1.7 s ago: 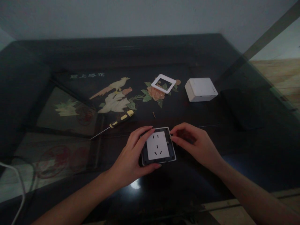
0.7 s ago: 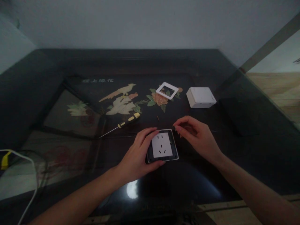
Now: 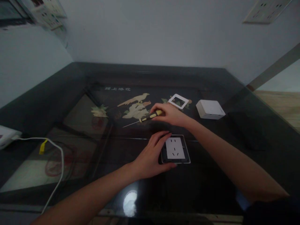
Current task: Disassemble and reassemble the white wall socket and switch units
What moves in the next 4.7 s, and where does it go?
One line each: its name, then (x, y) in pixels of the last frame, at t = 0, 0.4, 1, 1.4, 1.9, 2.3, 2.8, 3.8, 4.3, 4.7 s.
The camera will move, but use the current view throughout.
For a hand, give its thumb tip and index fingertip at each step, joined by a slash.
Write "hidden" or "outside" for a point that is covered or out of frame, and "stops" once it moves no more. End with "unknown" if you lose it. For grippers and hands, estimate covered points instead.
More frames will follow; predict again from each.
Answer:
yellow and black screwdriver: (145, 119) (227, 111) (224, 129) (223, 130) (226, 132) (211, 127) (213, 127) (214, 128) stops
right hand: (153, 120)/(152, 114) (232, 108)/(237, 97) (225, 129)/(237, 120) (223, 130)/(234, 121) (221, 138)/(231, 125) (204, 135)/(197, 120) (198, 138)/(201, 125) (209, 130)/(208, 128) (205, 134)/(202, 129) (209, 136)/(199, 128)

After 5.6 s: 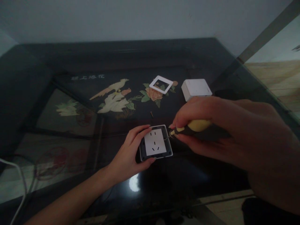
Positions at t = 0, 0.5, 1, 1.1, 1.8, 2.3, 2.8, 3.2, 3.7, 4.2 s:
yellow and black screwdriver: (187, 129) (187, 129) (186, 130) (186, 129) (184, 127) (184, 131) (183, 134) (185, 130) (181, 124) (182, 132)
right hand: (180, 129)/(177, 130) (180, 127)/(175, 129) (180, 127)/(175, 126) (179, 126)/(176, 125) (181, 132)/(168, 121) (175, 133)/(169, 125) (179, 132)/(165, 127) (188, 133)/(160, 119) (184, 131)/(161, 112) (178, 135)/(180, 133)

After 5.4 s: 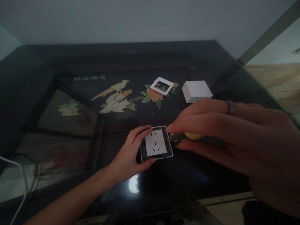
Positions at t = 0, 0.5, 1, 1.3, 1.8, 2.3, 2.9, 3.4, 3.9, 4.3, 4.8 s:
yellow and black screwdriver: (183, 136) (183, 138) (180, 130) (181, 135) (181, 130) (183, 131) stops
right hand: (183, 136)/(171, 132) (188, 137)/(160, 126) (181, 137)/(153, 118) (176, 136)/(169, 134) (188, 130)/(160, 117) (184, 138)/(162, 121) (178, 141)/(169, 123) (174, 136)/(180, 129) (181, 134)/(171, 127) (197, 133)/(162, 120) (178, 140)/(168, 120)

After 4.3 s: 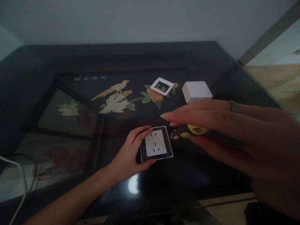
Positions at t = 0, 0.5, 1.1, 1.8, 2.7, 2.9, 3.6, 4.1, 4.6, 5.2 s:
right hand: (197, 133)/(162, 120) (178, 139)/(167, 120) (170, 144)/(172, 131) (175, 139)/(168, 120) (194, 129)/(164, 114) (172, 132)/(176, 130) (174, 134)/(175, 130) (181, 137)/(165, 124) (166, 134)/(169, 121) (174, 136)/(163, 120)

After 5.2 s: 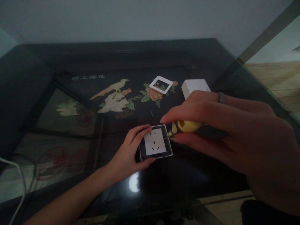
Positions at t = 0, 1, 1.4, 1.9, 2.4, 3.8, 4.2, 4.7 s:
yellow and black screwdriver: (180, 128) (180, 125) (181, 131) (182, 128) (183, 125) (181, 115) (186, 109) (160, 114)
left hand: (152, 157)/(152, 129) (152, 158)/(152, 129) (152, 157)/(152, 129) (152, 158)/(150, 127) (149, 159)/(150, 128) (152, 160)/(150, 128) (151, 159)/(149, 127) (150, 163)/(152, 129)
right hand: (173, 135)/(161, 119) (184, 122)/(166, 109) (171, 136)/(170, 126) (161, 135)/(172, 124) (185, 125)/(159, 113) (176, 127)/(159, 84) (178, 121)/(169, 90) (160, 113)/(167, 108)

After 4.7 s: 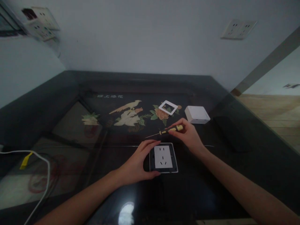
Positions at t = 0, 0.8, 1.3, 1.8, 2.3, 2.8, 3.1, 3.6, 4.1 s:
yellow and black screwdriver: (168, 131) (163, 138) stops
left hand: (158, 174)/(162, 142) (149, 140)/(155, 137) (163, 127)/(157, 129) (157, 128)/(158, 127) (152, 153)/(154, 151) (154, 155)/(156, 154) (154, 156)/(155, 156) stops
right hand: (169, 130)/(174, 126) (175, 138)/(173, 136) (170, 164)/(167, 148) (168, 181)/(163, 148) (164, 174)/(162, 146) stops

